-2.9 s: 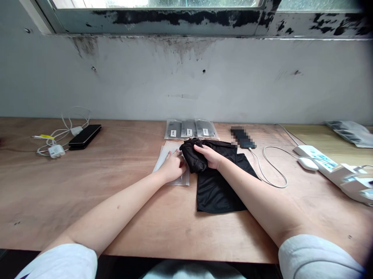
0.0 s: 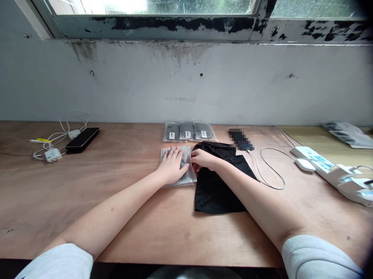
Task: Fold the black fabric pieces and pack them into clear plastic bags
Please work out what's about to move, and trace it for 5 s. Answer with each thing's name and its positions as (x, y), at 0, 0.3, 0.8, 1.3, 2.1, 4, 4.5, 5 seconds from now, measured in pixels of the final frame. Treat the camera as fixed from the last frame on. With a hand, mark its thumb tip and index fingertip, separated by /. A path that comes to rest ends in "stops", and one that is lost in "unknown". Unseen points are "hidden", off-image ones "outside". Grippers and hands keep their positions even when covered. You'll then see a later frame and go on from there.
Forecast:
black fabric piece: (182, 167) (182, 167) (183, 170) (183, 170) (182, 174) hidden hidden hidden
clear plastic zip bag: (178, 167) (178, 169) (179, 170) (178, 170) (179, 169) (184, 140) (217, 132) (216, 132)
left hand: (188, 164)/(183, 151) (189, 169)/(186, 157) (192, 172)/(190, 157) (188, 169)/(189, 158) (186, 167)/(187, 158) unknown
right hand: (189, 163)/(188, 163) (192, 153)/(190, 152) (191, 155)/(190, 154) (194, 166)/(196, 167) (192, 175)/(182, 152) (191, 142)/(192, 144) (219, 136)/(217, 131) (209, 140)/(213, 131)

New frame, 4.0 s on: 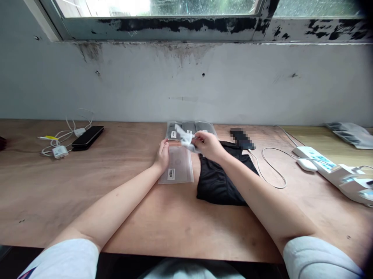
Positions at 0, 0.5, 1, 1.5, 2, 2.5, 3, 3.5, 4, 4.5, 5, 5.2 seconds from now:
black fabric piece: (220, 177) (220, 177) (220, 177) (220, 177) (220, 177) (220, 177) (215, 184) (198, 183) (191, 176) (201, 177) (194, 182) (199, 174)
clear plastic zip bag: (186, 138) (218, 132) (218, 132) (212, 131) stops
clear plastic zip bag: hidden (178, 165) (179, 165) (178, 165) (178, 168) (163, 165) (155, 157) stops
right hand: (193, 141)/(193, 142) (221, 136)/(218, 131) (211, 139)/(215, 130) (205, 140)/(208, 131) (204, 141)/(210, 128) (202, 143)/(211, 132) (199, 142)/(206, 140) (218, 165)/(211, 150) (216, 172)/(209, 162) (226, 154)/(223, 149) (210, 141)/(214, 144) (207, 148)/(212, 150)

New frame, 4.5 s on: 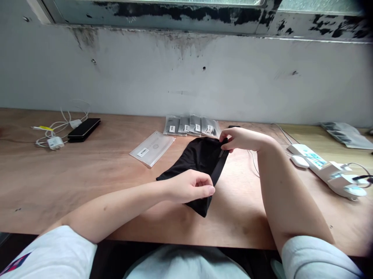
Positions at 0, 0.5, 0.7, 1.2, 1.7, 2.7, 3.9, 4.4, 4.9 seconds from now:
black fabric piece: (199, 164) (191, 170) (196, 165) (207, 149) (194, 149) (184, 146) (192, 156) (194, 160) (201, 159)
clear plastic zip bag: (153, 148) (153, 148) (153, 148) (153, 148) (153, 148) (153, 148) (158, 149) (159, 150) (162, 152)
left hand: (215, 189)/(210, 195) (180, 173)/(172, 172) (200, 178)/(197, 162) (188, 165)/(192, 157) (182, 154)/(185, 140) (178, 151)/(183, 139) (174, 151)/(175, 143) (173, 154)/(175, 148) (177, 156)/(177, 154)
right hand: (223, 148)/(220, 144) (208, 136)/(212, 139) (205, 142)/(210, 144) (223, 130)/(225, 128) (183, 163)/(180, 156) (184, 155)/(184, 145) (189, 156)/(185, 147) (185, 159)/(192, 155) (194, 152)/(191, 149)

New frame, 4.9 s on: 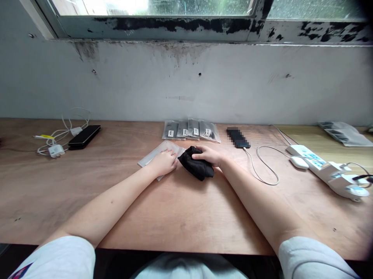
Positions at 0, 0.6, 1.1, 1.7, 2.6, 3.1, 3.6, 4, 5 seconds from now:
black fabric piece: (196, 164) (199, 158) (192, 161) (193, 164) (189, 170) (186, 167) (185, 164) (186, 165) (187, 166)
clear plastic zip bag: (160, 157) (160, 156) (168, 158) (171, 156) (172, 157) (170, 158) (172, 158) (178, 160) (180, 164)
left hand: (176, 160)/(176, 159) (173, 159)/(173, 161) (180, 160)/(184, 159) (178, 149)/(180, 152) (182, 156)/(184, 160) (181, 154)/(183, 159) (181, 152)/(183, 157) (181, 152)/(183, 148) (185, 156)/(185, 148)
right hand: (192, 157)/(189, 153) (199, 152)/(194, 149) (192, 155)/(188, 152) (188, 158)/(185, 155) (181, 159)/(180, 155) (181, 158)/(181, 156) (183, 165)/(180, 155) (182, 161)/(181, 155) (186, 160)/(186, 159)

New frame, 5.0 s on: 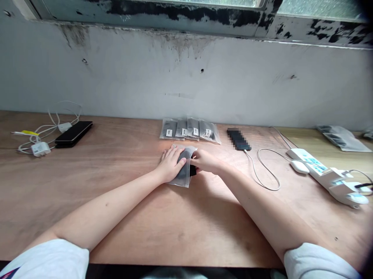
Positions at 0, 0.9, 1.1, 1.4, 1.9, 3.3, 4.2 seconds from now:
black fabric piece: (186, 170) (180, 168) (180, 173) (182, 178) (183, 179) (180, 178) (175, 157)
left hand: (184, 158)/(184, 150) (186, 158)/(185, 147) (188, 166)/(191, 153) (187, 165)/(190, 156) (190, 165)/(191, 156) (185, 162)/(187, 152) (155, 138)/(157, 135)
right hand: (185, 163)/(185, 162) (184, 171)/(180, 166) (192, 165)/(192, 168) (194, 153)/(192, 153) (194, 158)/(194, 162) (190, 188)/(182, 152) (170, 176)/(169, 164)

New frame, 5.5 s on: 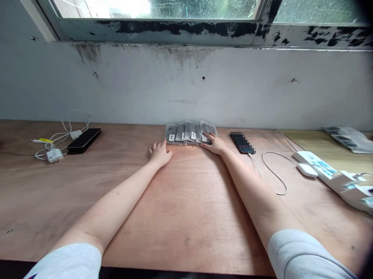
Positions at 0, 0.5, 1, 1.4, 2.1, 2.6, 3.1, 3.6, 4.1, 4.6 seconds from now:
labelled bag packed with black fabric: (171, 134) (168, 134) (166, 135) (166, 135) (172, 170) (179, 164) (181, 165) (183, 165) (185, 167) (186, 168)
left hand: (169, 151)/(166, 140) (163, 146)/(161, 140) (174, 152)/(172, 141) (173, 151)/(172, 146) (193, 182)/(192, 179) (181, 172)/(185, 165) (185, 177)/(187, 165) (185, 183)/(189, 165) (186, 186)/(191, 169) (185, 188)/(193, 175)
right hand: (201, 144)/(204, 133) (198, 143)/(204, 132) (199, 145)/(205, 132) (199, 144)/(205, 130) (195, 167)/(192, 163) (190, 184)/(186, 167) (184, 188)/(182, 160) (187, 183)/(180, 163) (198, 163)/(195, 151) (203, 157)/(200, 153)

